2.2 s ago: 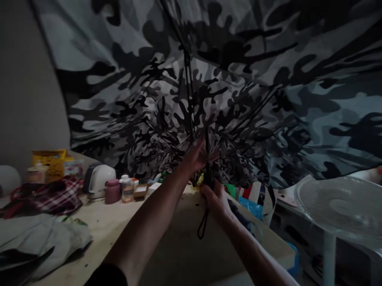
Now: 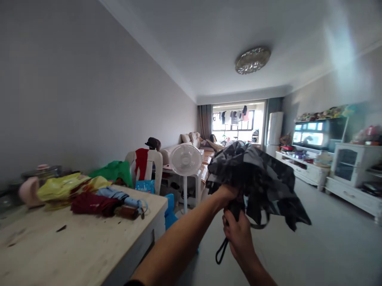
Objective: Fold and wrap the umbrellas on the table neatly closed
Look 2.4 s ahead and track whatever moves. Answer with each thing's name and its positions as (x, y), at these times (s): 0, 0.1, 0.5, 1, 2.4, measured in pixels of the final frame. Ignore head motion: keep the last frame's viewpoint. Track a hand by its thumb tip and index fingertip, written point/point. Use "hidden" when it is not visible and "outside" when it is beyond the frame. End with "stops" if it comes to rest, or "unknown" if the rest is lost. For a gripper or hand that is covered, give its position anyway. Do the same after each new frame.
gray camouflage umbrella: (251, 181) (256, 181) (240, 170) (251, 179) (243, 176)
right hand: (223, 207)/(229, 211) (223, 205)/(229, 208) (221, 209)/(222, 212) (222, 211)/(224, 220) (231, 222)/(229, 222)

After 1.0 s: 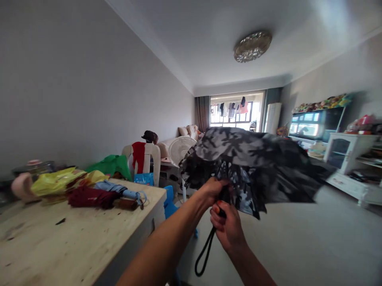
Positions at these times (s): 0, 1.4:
gray camouflage umbrella: (248, 168) (240, 166)
left hand: (232, 180)/(230, 184) (216, 191)/(222, 193)
right hand: (219, 200)/(221, 208) (227, 210)/(226, 210)

